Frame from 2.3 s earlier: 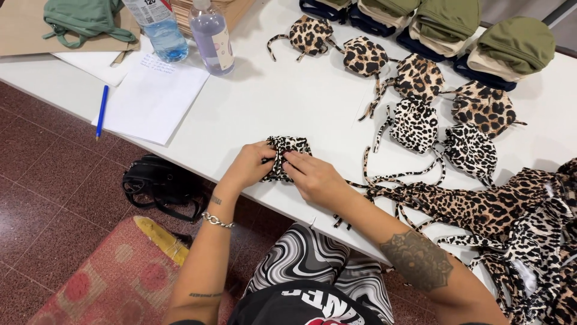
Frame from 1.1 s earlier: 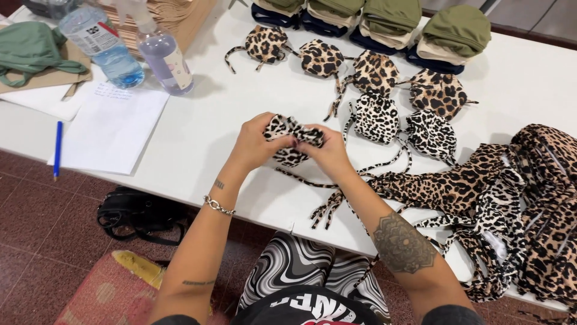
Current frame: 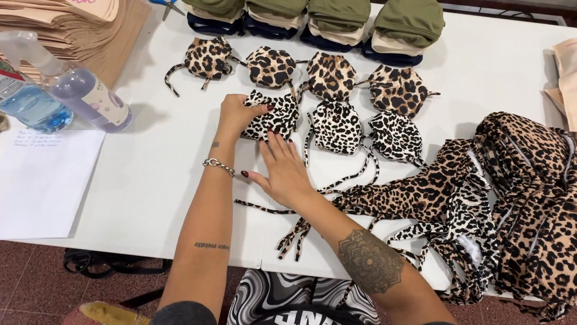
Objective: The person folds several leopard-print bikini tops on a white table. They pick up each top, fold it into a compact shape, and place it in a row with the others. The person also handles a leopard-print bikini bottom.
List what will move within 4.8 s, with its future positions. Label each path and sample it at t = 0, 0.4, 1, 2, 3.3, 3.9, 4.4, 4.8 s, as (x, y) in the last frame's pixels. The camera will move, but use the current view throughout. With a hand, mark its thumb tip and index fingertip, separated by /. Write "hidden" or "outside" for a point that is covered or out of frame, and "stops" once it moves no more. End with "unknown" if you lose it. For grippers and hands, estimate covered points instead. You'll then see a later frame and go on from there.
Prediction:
white leopard-print bikini bottom: (467, 219) (467, 219) (467, 219) (467, 219) (467, 219) (467, 219) (465, 217) (415, 219)
left hand: (265, 107)/(253, 112) (263, 101)/(249, 86) (292, 116)/(291, 101) (288, 116)/(287, 100) (329, 152)/(335, 132) (383, 229)/(388, 204) (431, 251)/(430, 229) (350, 270)/(367, 255)
right hand: (246, 171)/(262, 142) (247, 174)/(263, 145) (248, 175)/(259, 149) (310, 134)/(306, 117) (382, 114)/(393, 92) (498, 249)/(520, 236) (508, 207)/(508, 201) (477, 180)/(476, 171)

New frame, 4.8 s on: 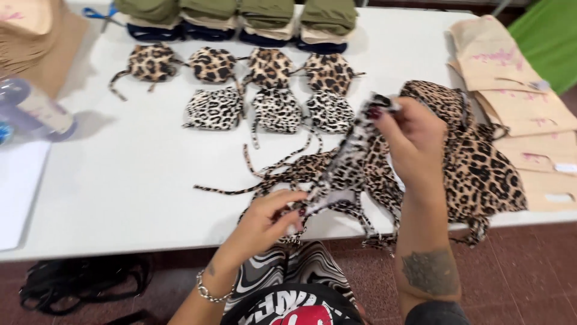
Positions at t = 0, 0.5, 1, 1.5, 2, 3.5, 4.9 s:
white leopard-print bikini bottom: (346, 164) (243, 164) (243, 160) (243, 161) (277, 168) (278, 171) (251, 169)
brown leopard-print bikini bottom: (311, 168) (311, 168) (357, 152) (396, 126) (408, 123) (442, 111) (442, 111)
left hand: (297, 214)/(309, 198) (214, 190)/(222, 190) (212, 190)/(218, 191) (212, 192)/(217, 192) (288, 192)/(293, 193) (239, 164)/(247, 161) (217, 202)/(218, 192)
right hand: (376, 115)/(374, 108) (294, 152)/(290, 136) (397, 142)/(370, 122) (441, 121)/(420, 102) (445, 102)/(448, 87) (321, 176)/(310, 159) (363, 166)/(358, 157)

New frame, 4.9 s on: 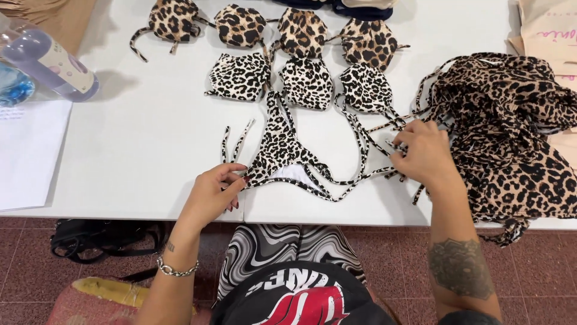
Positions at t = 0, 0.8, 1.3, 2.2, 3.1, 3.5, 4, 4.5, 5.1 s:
white leopard-print bikini top: (365, 88) (361, 87) (360, 87) (387, 54) (383, 96) (376, 89) (368, 89) (364, 88) (361, 91)
white leopard-print bikini bottom: (279, 150) (246, 160) stops
left hand: (242, 182)/(243, 171) (249, 167)/(239, 147) (360, 103)/(343, 94) (384, 53)/(373, 52) (372, 94)/(367, 93) (375, 83)/(365, 80) (365, 88)/(359, 87) (360, 90)/(352, 89) (361, 95)/(349, 90)
right hand: (398, 155)/(392, 145) (361, 114)/(362, 82) (372, 106)/(361, 86) (382, 100)/(394, 73) (401, 81)/(386, 81) (404, 85)/(385, 86) (397, 81)/(393, 81) (378, 79)/(380, 64) (357, 101)/(354, 76)

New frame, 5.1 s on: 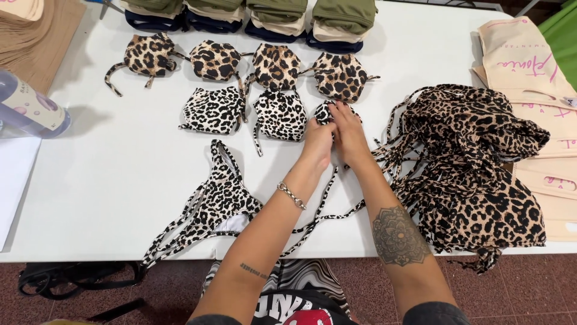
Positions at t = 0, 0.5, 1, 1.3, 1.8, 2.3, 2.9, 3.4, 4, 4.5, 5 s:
white leopard-print bikini bottom: (221, 197) (221, 197) (221, 197) (221, 197) (221, 197) (221, 197) (228, 189) (266, 167) (281, 167) (280, 168) (272, 170)
left hand: (336, 124)/(325, 117) (260, 129)/(250, 111) (264, 124)/(261, 121) (263, 118)/(264, 122) (256, 108)/(258, 102) (270, 117)/(270, 102) (207, 208)/(200, 193) (222, 206)/(223, 203) (251, 211)/(235, 187) (250, 214)/(245, 202) (229, 207)/(229, 202)
right hand: (334, 128)/(329, 104) (308, 122)/(306, 101) (289, 132)/(272, 108) (279, 135)/(268, 106) (276, 135)/(267, 114) (267, 147)/(267, 120) (221, 164)/(227, 135) (282, 132)/(285, 126) (297, 138)/(305, 120) (314, 190)/(315, 180) (331, 194)/(321, 185)

